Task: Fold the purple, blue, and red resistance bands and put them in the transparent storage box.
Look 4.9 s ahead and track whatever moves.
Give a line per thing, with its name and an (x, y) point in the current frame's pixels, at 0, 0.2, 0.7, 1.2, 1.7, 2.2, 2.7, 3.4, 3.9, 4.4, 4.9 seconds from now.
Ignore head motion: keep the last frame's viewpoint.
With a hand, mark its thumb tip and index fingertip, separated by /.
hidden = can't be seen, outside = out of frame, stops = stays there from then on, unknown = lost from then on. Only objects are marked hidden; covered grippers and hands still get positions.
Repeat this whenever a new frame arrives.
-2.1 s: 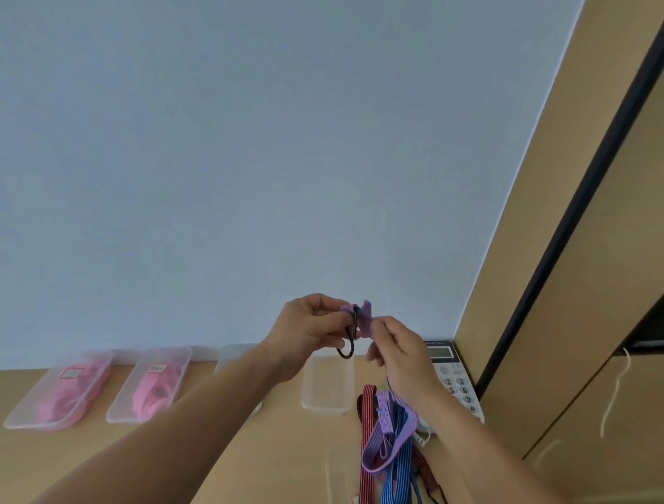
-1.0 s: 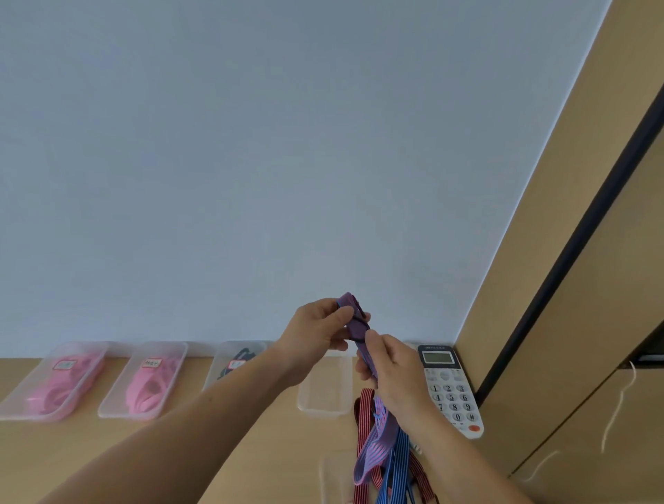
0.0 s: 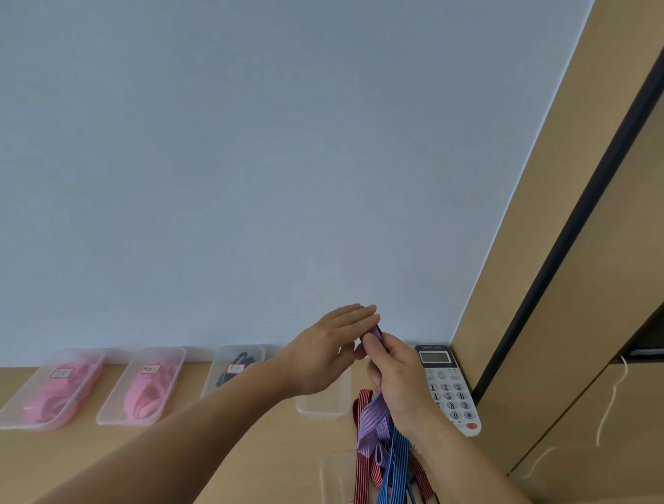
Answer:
purple striped elastic band with hooks: (376, 407) (377, 329) (379, 328) (367, 332) (382, 358) (382, 401) (380, 308) (386, 352) (383, 324) (374, 323) (386, 351)
left hand: (351, 340)/(375, 312) (355, 316)/(353, 289) (375, 314)/(382, 321) (360, 313)/(372, 308) (361, 323)/(376, 314) (339, 334)/(369, 312) (378, 309)/(382, 306) (370, 323)/(376, 308) (365, 311)/(378, 314) (366, 320)/(370, 304) (357, 335)/(379, 318)
right hand: (366, 333)/(360, 356) (374, 332)/(364, 347) (376, 334)/(370, 356) (363, 349)/(356, 359) (378, 317)/(354, 341) (369, 327)/(362, 350) (379, 327)/(375, 338) (394, 315)/(367, 344) (385, 325)/(374, 340) (377, 341)/(366, 355) (392, 316)/(364, 346)

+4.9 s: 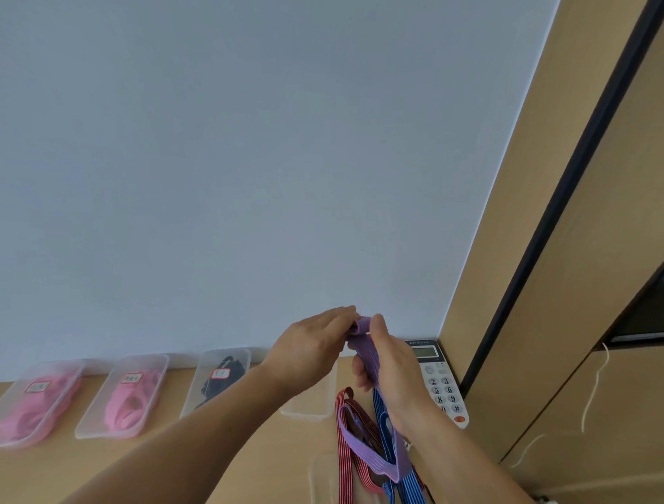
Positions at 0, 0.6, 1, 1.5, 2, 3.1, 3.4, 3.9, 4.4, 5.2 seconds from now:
purple striped elastic band with hooks: (367, 351) (356, 320) (354, 332) (366, 361) (356, 322) (360, 321) (354, 319) (365, 329) (360, 320) (359, 318)
left hand: (338, 335)/(359, 318) (354, 314)/(349, 301) (348, 324)/(345, 302) (336, 337)/(361, 319) (354, 320)/(355, 311) (333, 315)/(339, 294) (349, 315)/(347, 306) (357, 322)/(357, 295) (335, 327)/(345, 286) (357, 327)/(355, 294)
right hand: (372, 315)/(346, 346) (359, 330)/(351, 356) (362, 341)/(353, 363) (367, 328)/(351, 354) (361, 337)/(353, 361) (366, 322)/(352, 336) (361, 334)/(355, 358) (378, 314)/(359, 350) (368, 318)/(356, 338) (377, 323)/(361, 359)

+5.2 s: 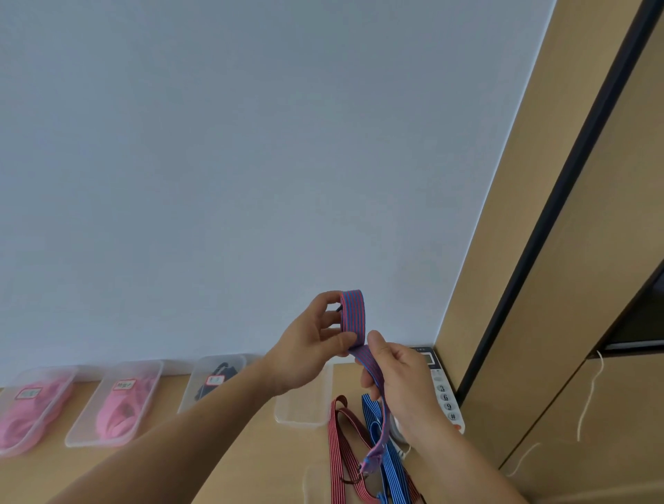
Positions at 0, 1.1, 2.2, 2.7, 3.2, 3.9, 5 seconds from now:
purple striped elastic band with hooks: (355, 324) (351, 312) (361, 324) (344, 317) (355, 326) (367, 342) (311, 380)
left hand: (353, 334)/(350, 300) (354, 322)/(353, 314) (362, 327)/(370, 344) (346, 316)/(345, 313) (353, 339)/(349, 304) (353, 333)/(350, 308) (294, 374)/(311, 370)
right hand: (372, 330)/(356, 366) (363, 333)/(353, 357) (364, 346)/(353, 352) (352, 357)/(348, 364) (356, 347)/(345, 360) (362, 346)/(357, 346) (310, 374)/(318, 365)

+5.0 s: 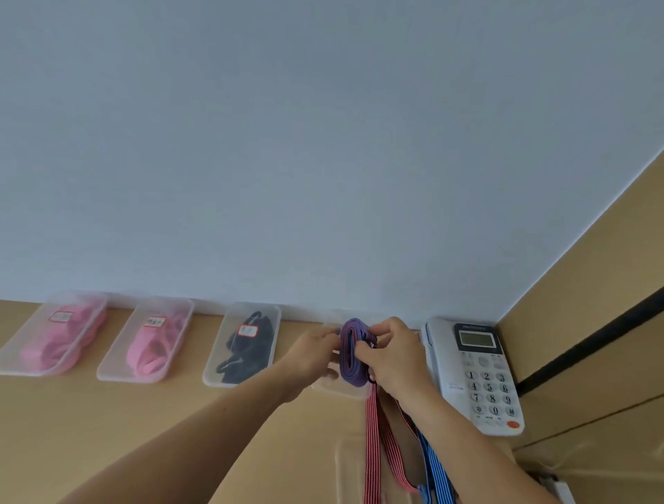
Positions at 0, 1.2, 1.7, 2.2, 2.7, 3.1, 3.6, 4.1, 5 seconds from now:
purple striped elastic band with hooks: (355, 351) (329, 341) (331, 339) (336, 331) (345, 375) stops
blue striped elastic band with hooks: (435, 470) (435, 470) (435, 470) (435, 470) (435, 470) (419, 437) (427, 424) (483, 451) (460, 429)
left hand: (337, 344)/(356, 341) (317, 348)/(321, 354) (320, 347)/(325, 344) (335, 339)/(337, 316) (400, 412)/(400, 389) (389, 452)/(395, 445) (429, 487)/(423, 497) (444, 346)/(425, 361) (440, 317)/(456, 331)
right hand: (356, 348)/(366, 339) (336, 336)/(337, 329) (330, 336)/(341, 332) (368, 347)/(370, 340) (423, 447)/(442, 439) outside/(408, 492) (421, 478)/(414, 464) (464, 380)/(475, 384) (466, 351)/(440, 370)

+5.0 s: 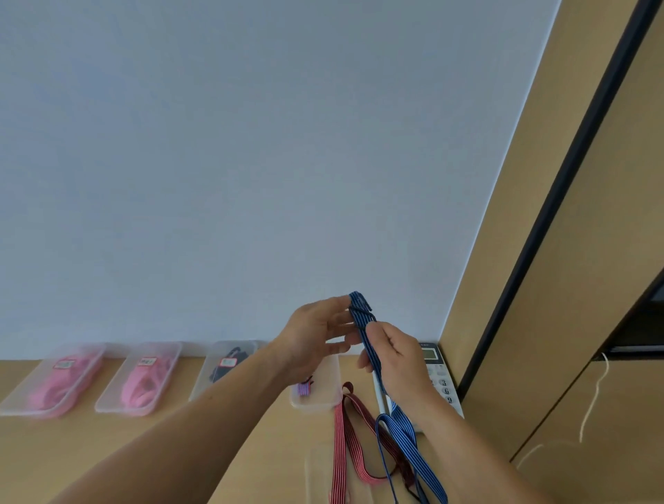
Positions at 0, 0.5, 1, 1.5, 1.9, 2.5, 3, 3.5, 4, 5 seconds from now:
blue striped elastic band with hooks: (388, 400) (391, 395) (388, 394) (385, 374) (389, 376) (386, 363) (379, 352) (385, 363) (386, 351) (393, 369)
left hand: (349, 303)/(365, 315) (358, 310)/(369, 310) (359, 333)/(369, 330) (366, 318)/(374, 324) (364, 319)/(374, 312) (355, 317)/(361, 285) (368, 313)/(374, 305) (364, 325)/(374, 311) (368, 306)/(380, 323) (370, 327)/(383, 311)
right hand: (370, 326)/(358, 344) (369, 330)/(363, 359) (375, 314)/(353, 346) (376, 326)/(364, 340) (381, 328)/(371, 356) (378, 326)/(365, 337) (377, 327)/(366, 346) (383, 313)/(363, 347) (385, 321)/(372, 336) (390, 315)/(370, 349)

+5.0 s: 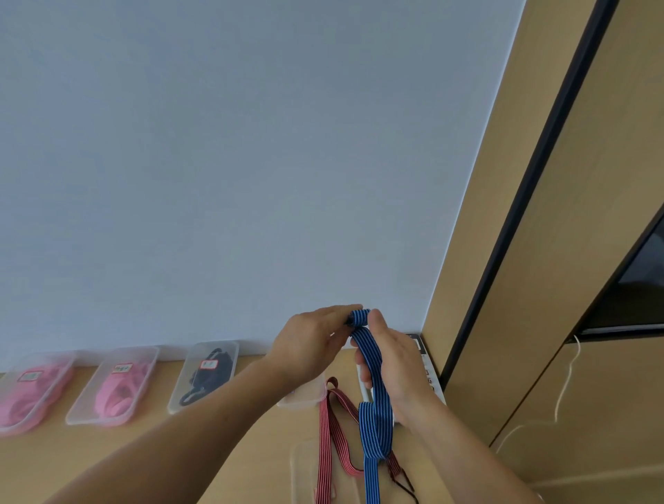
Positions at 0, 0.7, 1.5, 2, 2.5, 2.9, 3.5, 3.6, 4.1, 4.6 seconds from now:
blue striped elastic band with hooks: (373, 364) (371, 336) (373, 359) (379, 346) (371, 322) (373, 284) (367, 314) (366, 319) (370, 348) (348, 311)
left hand: (350, 323)/(362, 307) (363, 313)/(375, 327) (353, 315)/(356, 296) (351, 317)/(354, 287) (363, 294)/(374, 289) (355, 235)/(367, 230) (358, 285)/(367, 278) (361, 294)/(368, 280) (346, 324)/(365, 301) (332, 274)/(353, 279)
right hand: (368, 310)/(350, 345) (368, 326)/(358, 344) (365, 319)/(349, 345) (380, 309)/(361, 333) (370, 320)/(361, 338) (365, 334)/(362, 344) (374, 313)/(365, 336) (374, 311)/(360, 337) (373, 304)/(347, 338) (343, 319)/(335, 320)

